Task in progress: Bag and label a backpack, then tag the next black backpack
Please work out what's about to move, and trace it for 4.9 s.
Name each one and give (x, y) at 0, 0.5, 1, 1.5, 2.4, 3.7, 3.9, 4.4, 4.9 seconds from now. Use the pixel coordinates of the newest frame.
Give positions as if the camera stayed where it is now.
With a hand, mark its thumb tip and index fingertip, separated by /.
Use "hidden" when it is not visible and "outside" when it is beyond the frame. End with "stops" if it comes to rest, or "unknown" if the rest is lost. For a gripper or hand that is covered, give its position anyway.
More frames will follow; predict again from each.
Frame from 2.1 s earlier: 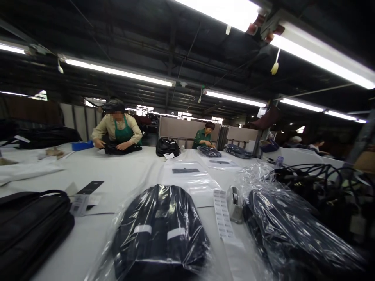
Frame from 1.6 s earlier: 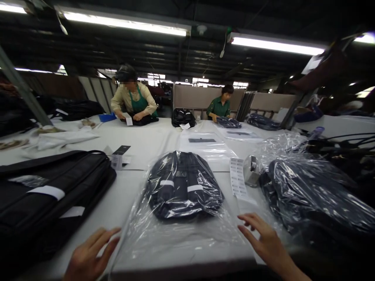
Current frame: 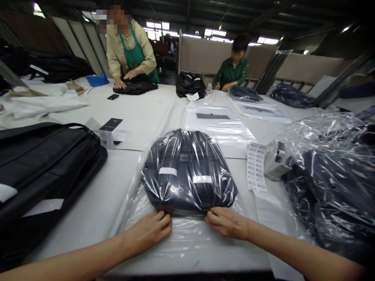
black backpack in clear plastic bag: (186, 175) (186, 174) (185, 176) (186, 179) (188, 184) (189, 185) (188, 181) (188, 182) (189, 184)
left hand: (163, 229)/(171, 228) (153, 226)/(171, 223) (162, 273)/(170, 220) (153, 224)/(158, 228) (160, 222)/(159, 229) (157, 229)/(160, 234) (154, 234)/(162, 232) (160, 236)/(162, 235) (159, 226)/(159, 227)
right hand: (211, 222)/(210, 223) (212, 224)/(210, 225) (217, 225)/(216, 230) (218, 262)/(216, 233) (219, 228)/(213, 227) (223, 245)/(213, 242) (219, 239)/(215, 240) (221, 233)/(214, 232) (219, 229)/(212, 231)

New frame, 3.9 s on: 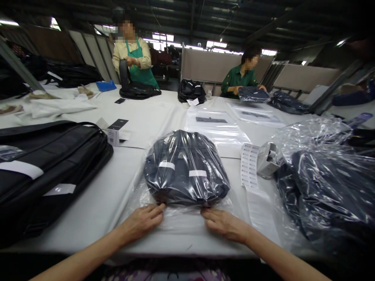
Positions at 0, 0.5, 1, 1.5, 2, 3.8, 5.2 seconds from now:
black backpack in clear plastic bag: (185, 171) (185, 170) (185, 171) (184, 169) (184, 168) (184, 165) (185, 162)
left hand: (153, 219)/(160, 219) (158, 222)/(160, 222) (158, 211)/(158, 212) (160, 195)/(164, 198) (165, 182)/(166, 187) unknown
right hand: (211, 225)/(207, 227) (212, 217)/(206, 217) (211, 215)/(204, 217) (209, 192)/(206, 196) (209, 187)/(206, 190) (201, 180)/(206, 190) (231, 170)/(232, 166)

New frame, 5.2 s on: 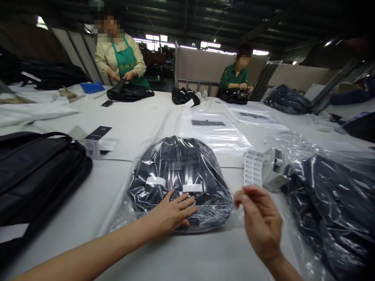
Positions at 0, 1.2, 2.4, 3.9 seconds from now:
left hand: (187, 224)/(199, 211) (112, 209)/(116, 214) (148, 217)/(154, 202) (186, 238)/(196, 214)
right hand: (238, 197)/(238, 190) (174, 208)/(176, 215) (173, 205)/(177, 211) (222, 194)/(215, 192)

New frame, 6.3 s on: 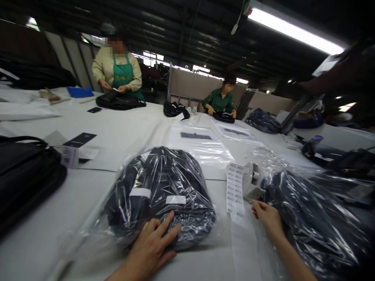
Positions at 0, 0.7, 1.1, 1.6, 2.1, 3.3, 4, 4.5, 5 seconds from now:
left hand: (169, 248)/(181, 226) (169, 252)/(181, 228) (171, 251)/(181, 228) (169, 250)/(181, 228) (173, 249)/(181, 228) (149, 244)/(150, 246) (112, 226)/(97, 206) (118, 212)/(110, 219) (115, 212)/(112, 212)

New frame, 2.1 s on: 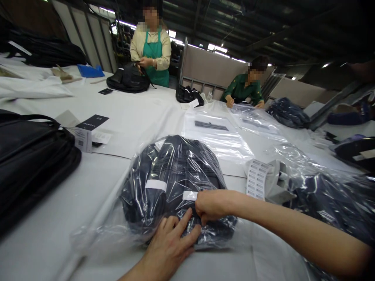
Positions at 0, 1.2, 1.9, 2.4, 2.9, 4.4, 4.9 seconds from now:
left hand: (191, 250)/(200, 228) (168, 246)/(169, 249) (127, 222)/(111, 198) (134, 207)/(126, 214) (130, 205)/(127, 205) (138, 237)/(147, 219) (141, 237)/(146, 218)
right hand: (203, 224)/(204, 222) (169, 206)/(168, 206) (149, 218)/(151, 224) (152, 214)/(152, 220) (150, 208)/(153, 213) (167, 221)/(168, 231) (168, 208)/(171, 222)

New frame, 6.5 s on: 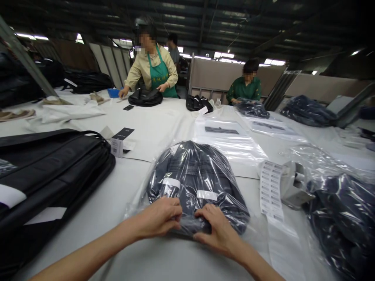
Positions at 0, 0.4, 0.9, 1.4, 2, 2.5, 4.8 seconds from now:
left hand: (180, 223)/(177, 222) (182, 216)/(179, 219) (154, 228)/(168, 215) (152, 229)/(156, 233) (155, 203)/(153, 206) (159, 212)/(164, 210) (172, 233)/(181, 210)
right hand: (198, 236)/(196, 218) (195, 222)/(198, 225) (191, 223)/(194, 228) (194, 221)/(195, 226) (190, 209)/(196, 215) (191, 209)/(194, 211) (258, 195)/(256, 193)

